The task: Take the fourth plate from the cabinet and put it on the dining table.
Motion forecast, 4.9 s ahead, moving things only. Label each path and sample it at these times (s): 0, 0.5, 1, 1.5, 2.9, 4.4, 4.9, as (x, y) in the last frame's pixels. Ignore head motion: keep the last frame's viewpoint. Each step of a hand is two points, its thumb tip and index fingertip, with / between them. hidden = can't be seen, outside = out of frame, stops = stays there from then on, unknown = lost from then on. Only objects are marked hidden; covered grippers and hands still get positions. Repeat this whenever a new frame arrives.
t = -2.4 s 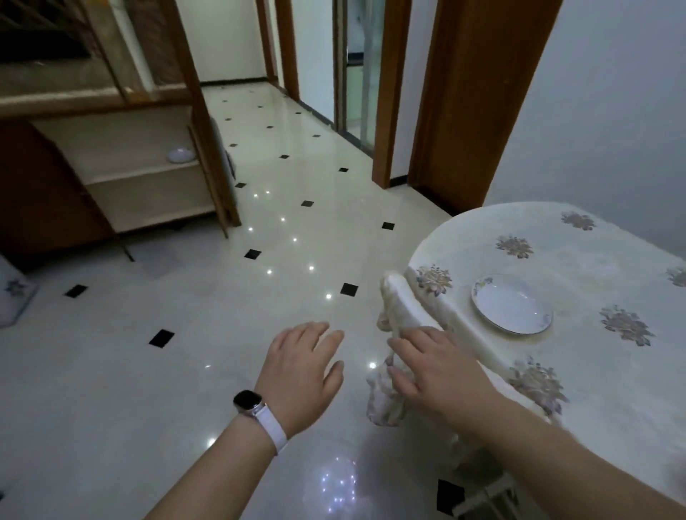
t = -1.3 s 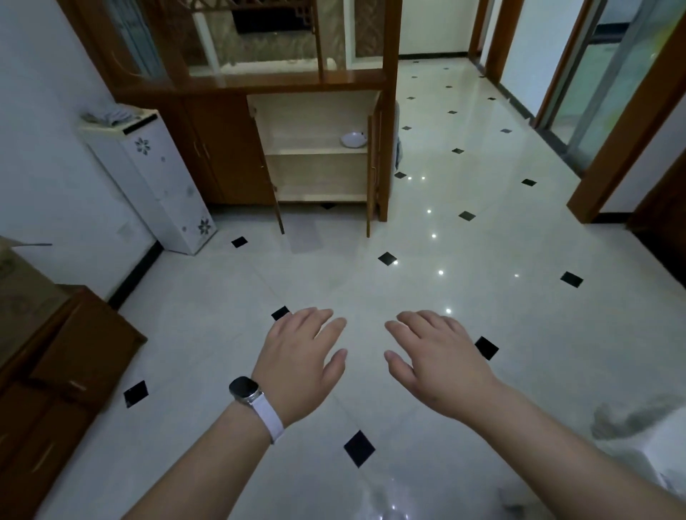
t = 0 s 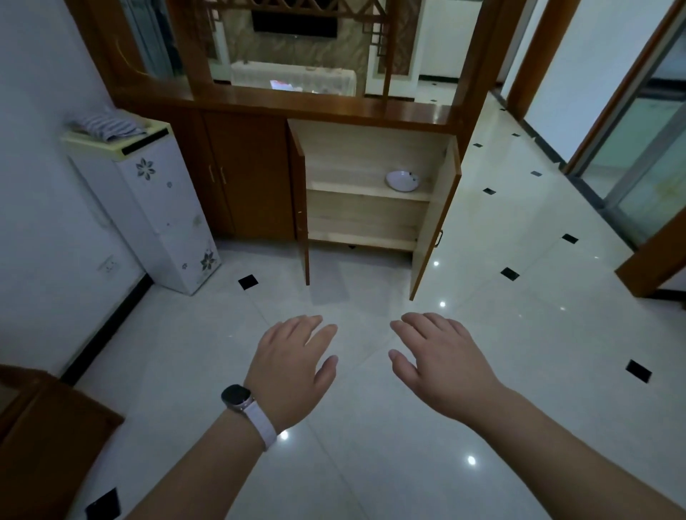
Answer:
left hand: (330, 358)/(328, 334) (328, 276)/(325, 263) (364, 207)/(360, 199) (366, 178)/(366, 173) (373, 139)/(374, 140) (390, 176)/(388, 178) (389, 178)/(387, 182)
right hand: (396, 352)/(399, 335) (379, 265)/(382, 261) (400, 201)/(401, 200) (401, 176)/(404, 180) (399, 142)/(403, 149) (407, 177)/(410, 181) (407, 183)/(410, 188)

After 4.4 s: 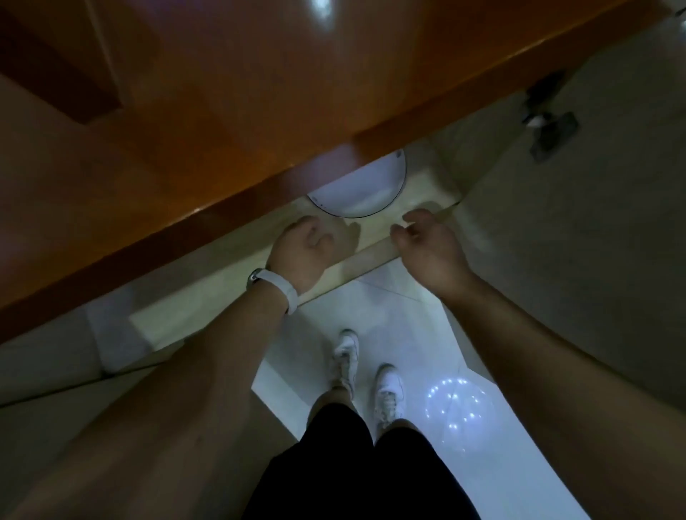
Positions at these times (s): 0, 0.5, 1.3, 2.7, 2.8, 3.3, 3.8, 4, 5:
white plate with cartoon rim: (357, 180) (354, 168) (361, 175) outside outside hidden hidden hidden hidden
left hand: (332, 240)/(324, 230) (318, 203)/(318, 212) (325, 208)/(320, 186) (471, 309)/(495, 184) (557, 287)/(613, 130) unknown
right hand: (394, 226)/(401, 217) (382, 201)/(391, 197) (391, 207)/(397, 188) outside outside unknown

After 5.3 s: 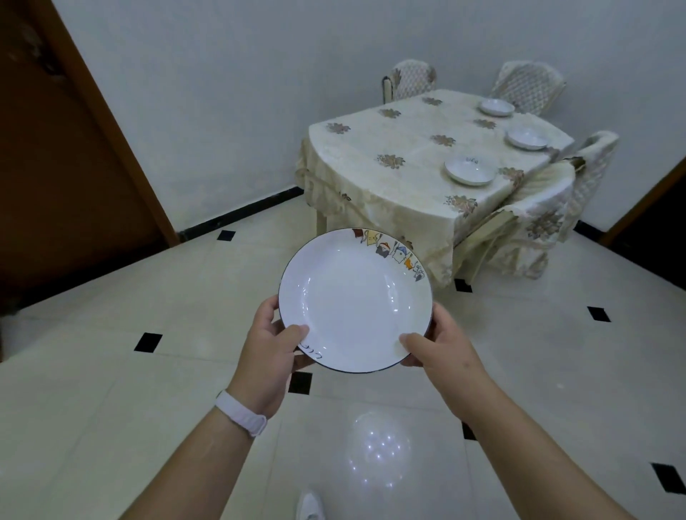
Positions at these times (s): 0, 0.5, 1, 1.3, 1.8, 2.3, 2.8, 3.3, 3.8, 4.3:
white plate with cartoon rim: (356, 300) (305, 220) (319, 160) (327, 129) (309, 115) (259, 85) (250, 69) (256, 64) (273, 50) (290, 35)
left hand: (305, 329)/(300, 298) (263, 243)/(258, 217) (291, 178)/(285, 153) (302, 145)/(299, 122) (286, 130)/(279, 110) (240, 99)/(235, 82) (231, 80)/(229, 68) (239, 71)/(238, 59) (257, 56)/(257, 46) (276, 42)/(280, 32)
right hand: (404, 338)/(399, 306) (344, 251)/(340, 225) (347, 182)/(343, 167) (353, 148)/(350, 137) (333, 129)/(332, 118) (279, 95)/(280, 85) (268, 79)/(268, 73) (270, 74)/(271, 70) (284, 60)/(286, 52) (296, 47)/(298, 34)

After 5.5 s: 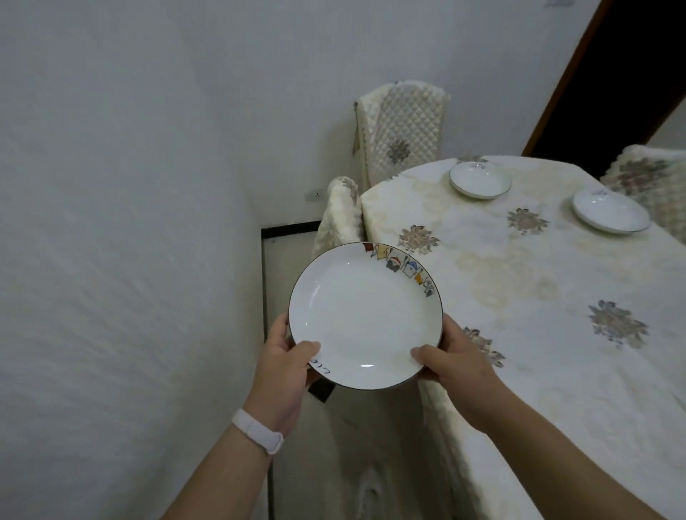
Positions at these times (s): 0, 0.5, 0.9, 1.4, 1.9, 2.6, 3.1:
white plate with cartoon rim: (366, 315) (416, 229) (422, 191) (428, 187) (438, 220) (437, 241) (436, 240)
left hand: (317, 346)/(313, 308) (372, 246)/(374, 216) (385, 195)/(395, 171) (395, 185)/(410, 167) (408, 211)/(425, 203) (410, 232)/(424, 224) (409, 223)/(416, 222)
right hand: (412, 352)/(409, 314) (449, 261)/(451, 236) (438, 223)/(447, 205) (431, 217)/(446, 206) (439, 244)/(452, 243) (436, 263)/(448, 265) (441, 264)/(450, 268)

